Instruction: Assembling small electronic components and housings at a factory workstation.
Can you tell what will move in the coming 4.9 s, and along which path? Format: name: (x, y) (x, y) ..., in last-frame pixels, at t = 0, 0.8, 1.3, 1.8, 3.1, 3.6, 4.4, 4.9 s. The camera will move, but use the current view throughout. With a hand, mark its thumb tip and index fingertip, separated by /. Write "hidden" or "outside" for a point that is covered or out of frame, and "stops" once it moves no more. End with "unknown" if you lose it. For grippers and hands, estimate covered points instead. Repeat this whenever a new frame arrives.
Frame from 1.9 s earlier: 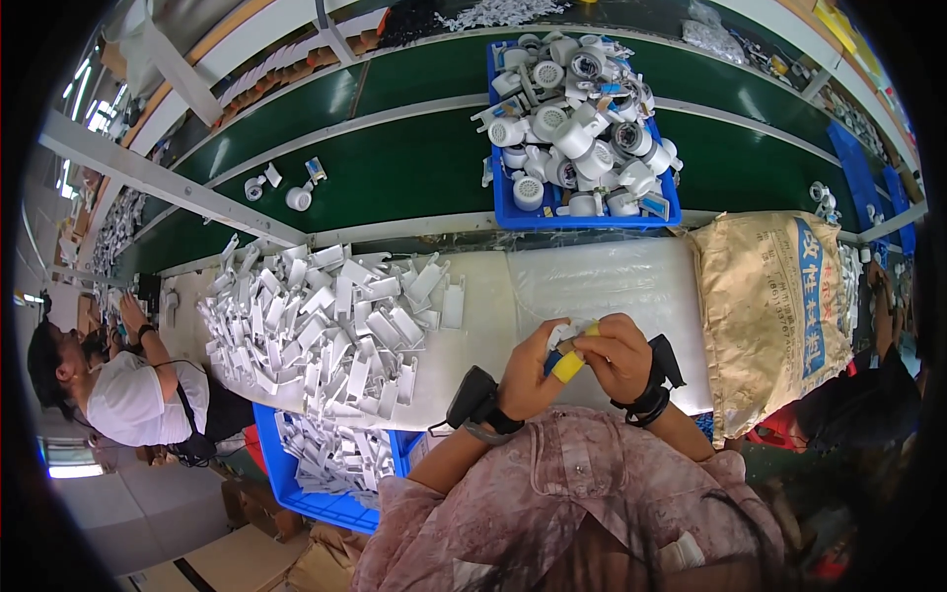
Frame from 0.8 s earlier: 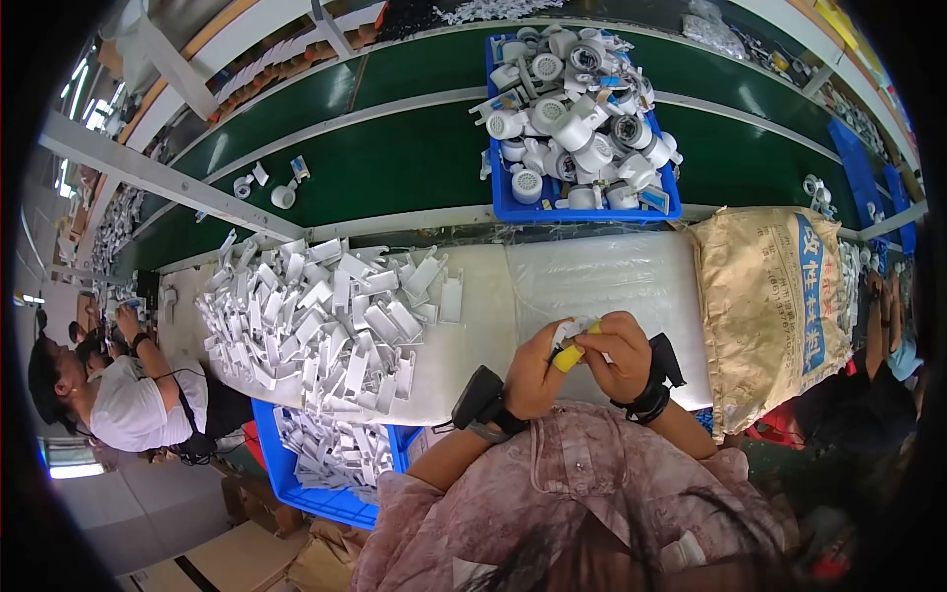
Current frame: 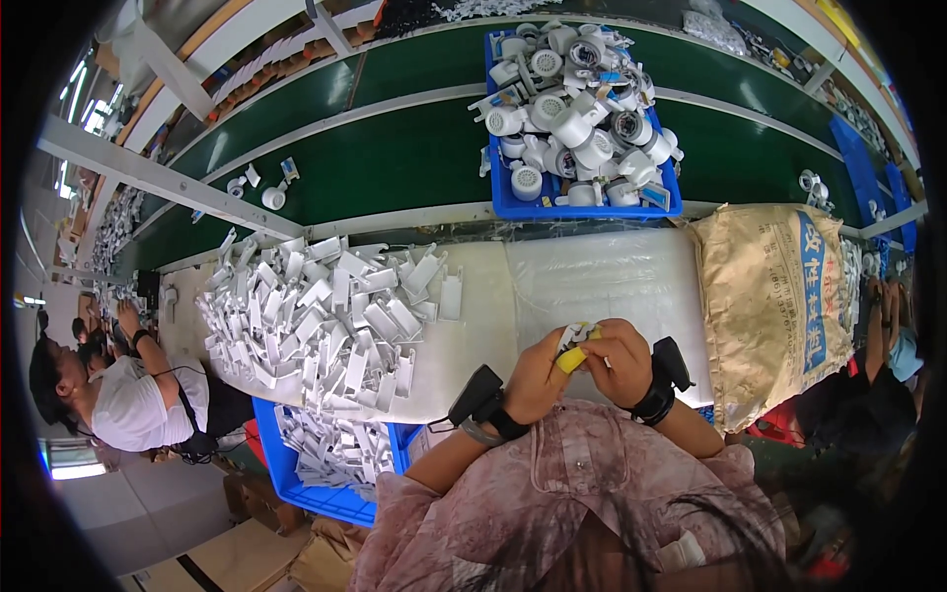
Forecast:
white mini fan assembly with blue battery: (573, 339) (470, 231) (389, 126) stops
white mini fan assembly with blue battery: hidden hidden (603, 88) (568, 330) (548, 320) (549, 320) (555, 331) (550, 329)
left hand: (577, 350)/(582, 336) (458, 251)/(452, 231) (500, 313)/(502, 289) (543, 327)/(543, 304) (546, 329)/(554, 308) (549, 331)/(555, 309) (557, 353)/(563, 320) (559, 349)/(564, 319)
right hand: (584, 353)/(587, 345) (594, 219)/(597, 197) (573, 117)/(578, 122) (575, 314)/(572, 319) (579, 328)/(589, 320) (585, 336)/(585, 326) (578, 341)/(579, 335) (580, 342)/(576, 333)

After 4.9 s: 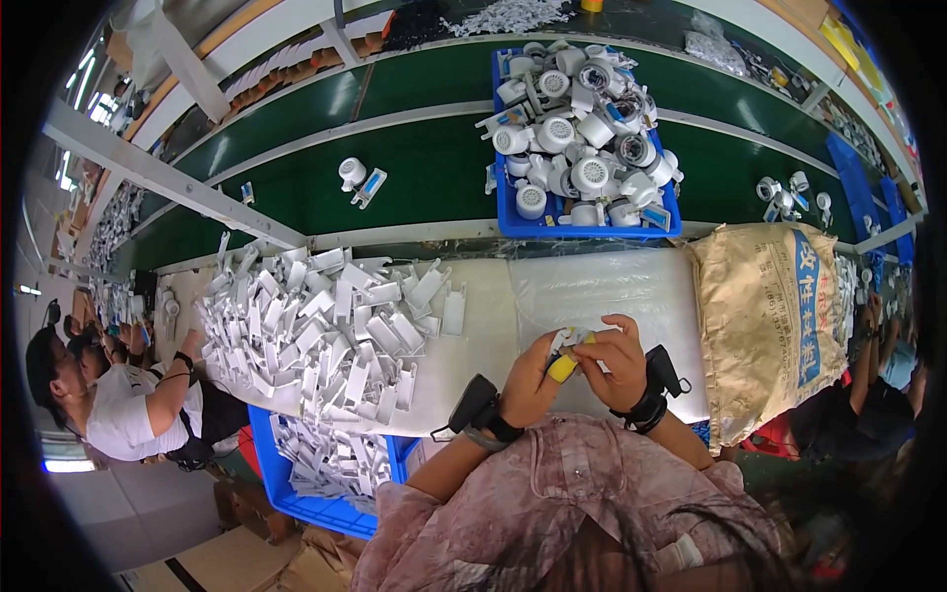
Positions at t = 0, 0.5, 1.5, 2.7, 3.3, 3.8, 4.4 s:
white mini fan assembly with blue battery: (565, 345) (572, 338) (364, 175) stops
white mini fan assembly with blue battery: (641, 216) (641, 216) (626, 211) (560, 352) (556, 336) (563, 343) (565, 343)
left hand: (562, 365)/(566, 336) (561, 346)/(566, 333) (534, 342)/(544, 338) (566, 371)/(562, 332) (556, 346)/(560, 321) (560, 366)/(567, 329) (560, 361)/(568, 334)
right hand: (582, 358)/(579, 349) (577, 350)/(577, 344) (614, 205)/(610, 193) (592, 386)/(590, 383) (586, 347)/(587, 337) (579, 358)/(581, 348) (579, 355)/(581, 343)

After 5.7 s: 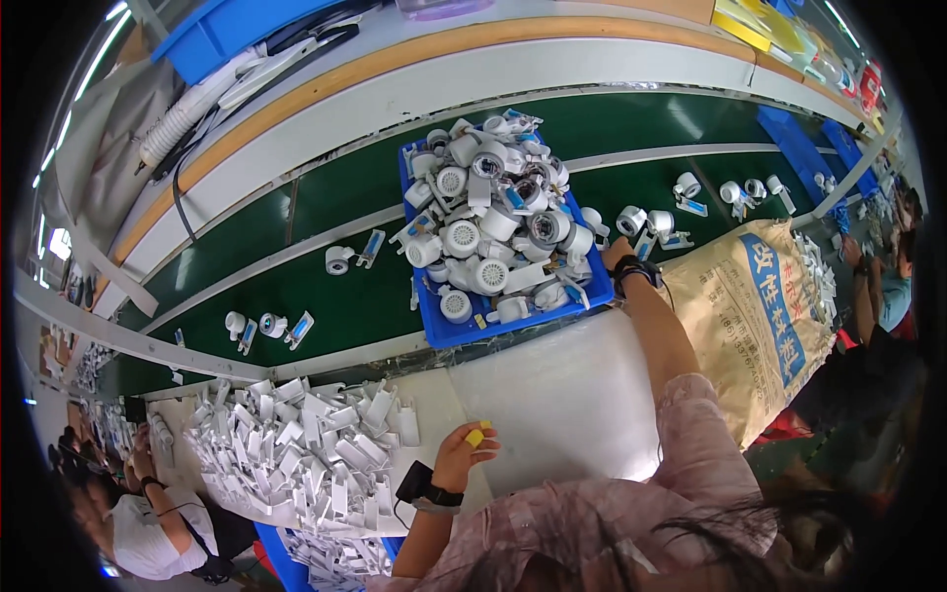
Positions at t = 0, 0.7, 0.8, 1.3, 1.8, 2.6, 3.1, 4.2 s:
white mini fan assembly with blue battery: hidden (612, 275) (566, 351) (495, 482) (476, 527) (469, 472) (475, 472) (489, 474)
left hand: (473, 431)/(484, 425) (503, 425)/(506, 408) (520, 424)/(519, 402) (519, 451)/(528, 443) (494, 501)/(508, 481) (484, 452)/(488, 426) (499, 458)/(495, 427) (512, 464)/(511, 439)
right hand: (600, 248)/(615, 242) (626, 274)/(624, 279) (592, 349)/(585, 353) (526, 457)/(517, 459) (524, 480)/(507, 471) (528, 473)/(528, 470) (524, 453)/(521, 448) (529, 452)/(528, 448)

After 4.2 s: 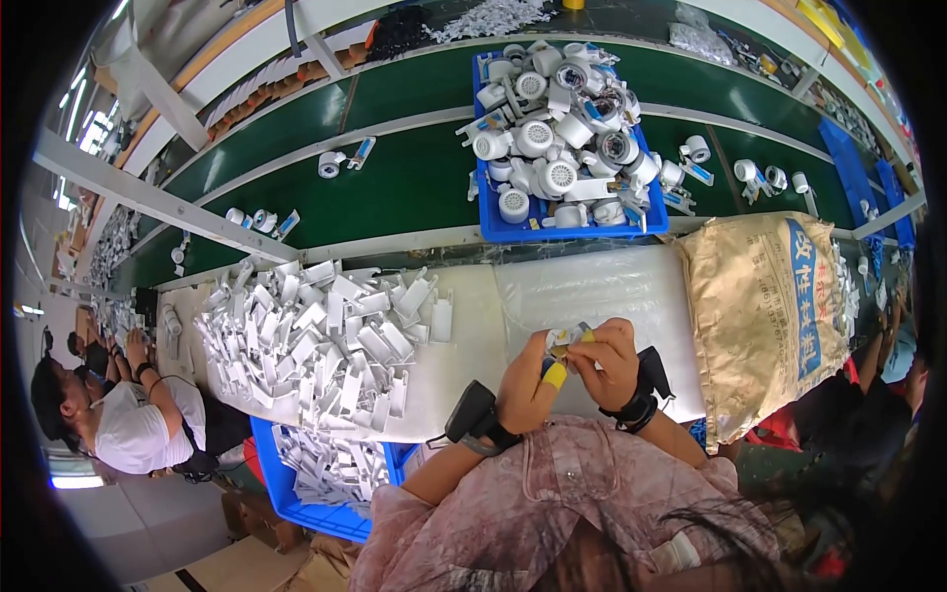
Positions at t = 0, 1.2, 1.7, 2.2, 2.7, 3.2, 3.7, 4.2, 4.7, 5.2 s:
white mini fan assembly with blue battery: (559, 345) (564, 344) (563, 347) (566, 346) (561, 316) (346, 180) stops
white mini fan assembly with blue battery: hidden hidden hidden hidden hidden (664, 180) (680, 210) (574, 365) (562, 342) (562, 357)
left hand: (553, 365)/(557, 339) (553, 365)/(557, 356) (555, 370)/(555, 355) (554, 374)/(561, 357) (496, 318)/(502, 302) (482, 312)/(486, 287) (527, 343)/(536, 333) (575, 366)/(572, 319) (545, 360)/(553, 328) (552, 364)/(559, 337)
right hand: (572, 358)/(575, 349) (571, 362)/(571, 355) (570, 365)/(572, 358) (571, 368)/(573, 362) (576, 332)/(580, 318) (663, 185)/(666, 179) (682, 197)/(683, 191) (609, 331)/(601, 322) (583, 355)/(580, 341) (563, 386)/(563, 382)

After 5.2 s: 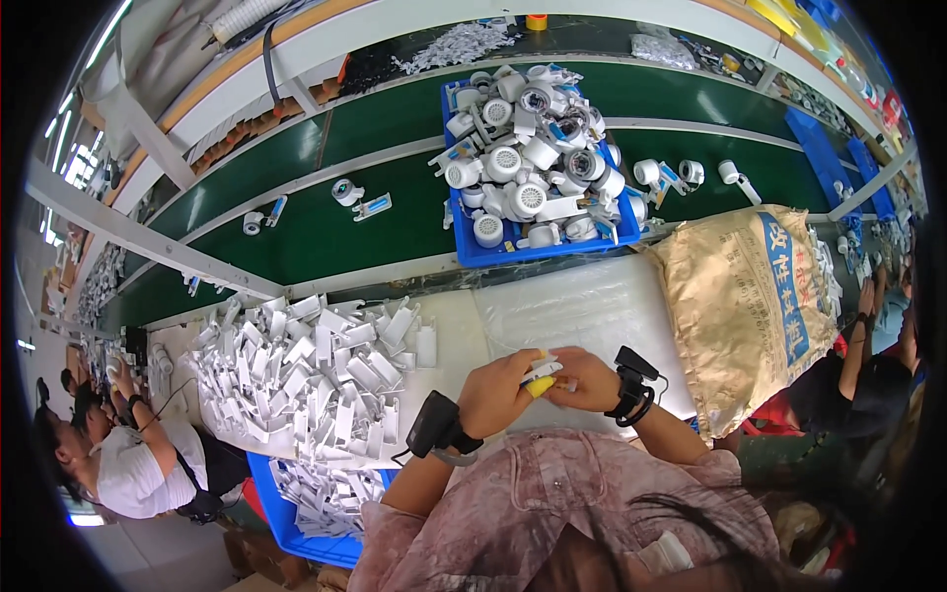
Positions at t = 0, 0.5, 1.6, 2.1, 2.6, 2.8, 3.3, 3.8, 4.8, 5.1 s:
white mini fan assembly with blue battery: (545, 371) (522, 355) (538, 364) (543, 362) stops
right hand: (549, 399)/(548, 396) (566, 366)/(563, 348) (564, 375)/(563, 370) (562, 376)/(562, 370) (561, 376)/(560, 370) stops

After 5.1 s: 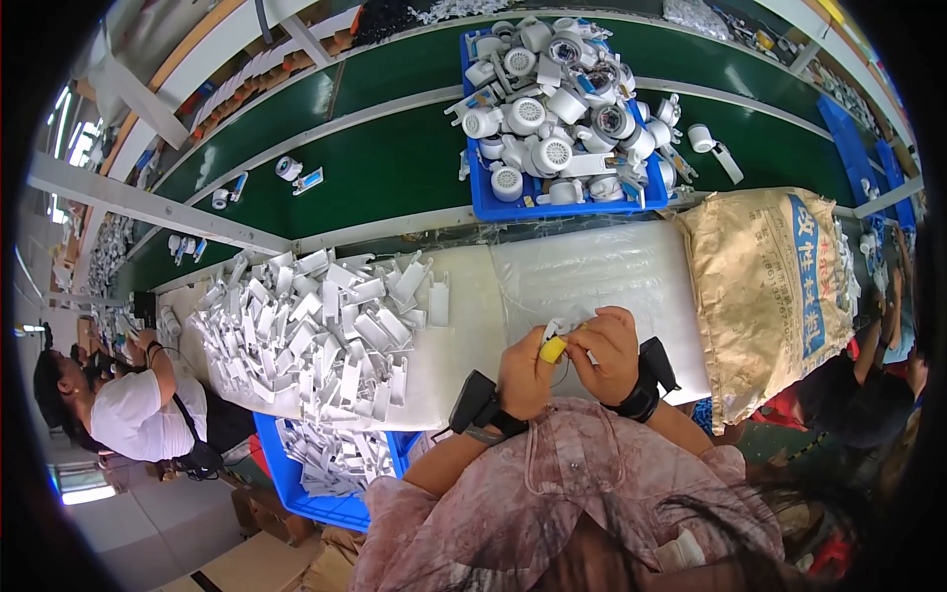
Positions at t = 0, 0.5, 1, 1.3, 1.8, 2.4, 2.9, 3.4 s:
white mini fan assembly with blue battery: (564, 329) (432, 215) (376, 155) stops
white mini fan assembly with blue battery: (669, 178) (669, 178) (674, 183) (666, 234) (580, 341) (539, 330) (550, 325) (557, 339)
left hand: (557, 342)/(558, 334) (410, 244)/(425, 236) (501, 308)/(510, 300) (546, 322)/(545, 296) (561, 356)/(567, 307) (538, 340)/(550, 316) (554, 335)/(556, 315) (557, 356)/(560, 326)
right hand: (572, 345)/(572, 337) (676, 215)/(675, 202) (686, 193)/(686, 186) (681, 227)/(674, 221) (591, 340)/(577, 311) (583, 366)/(581, 366) (586, 333)/(587, 321) (576, 349)/(576, 341)

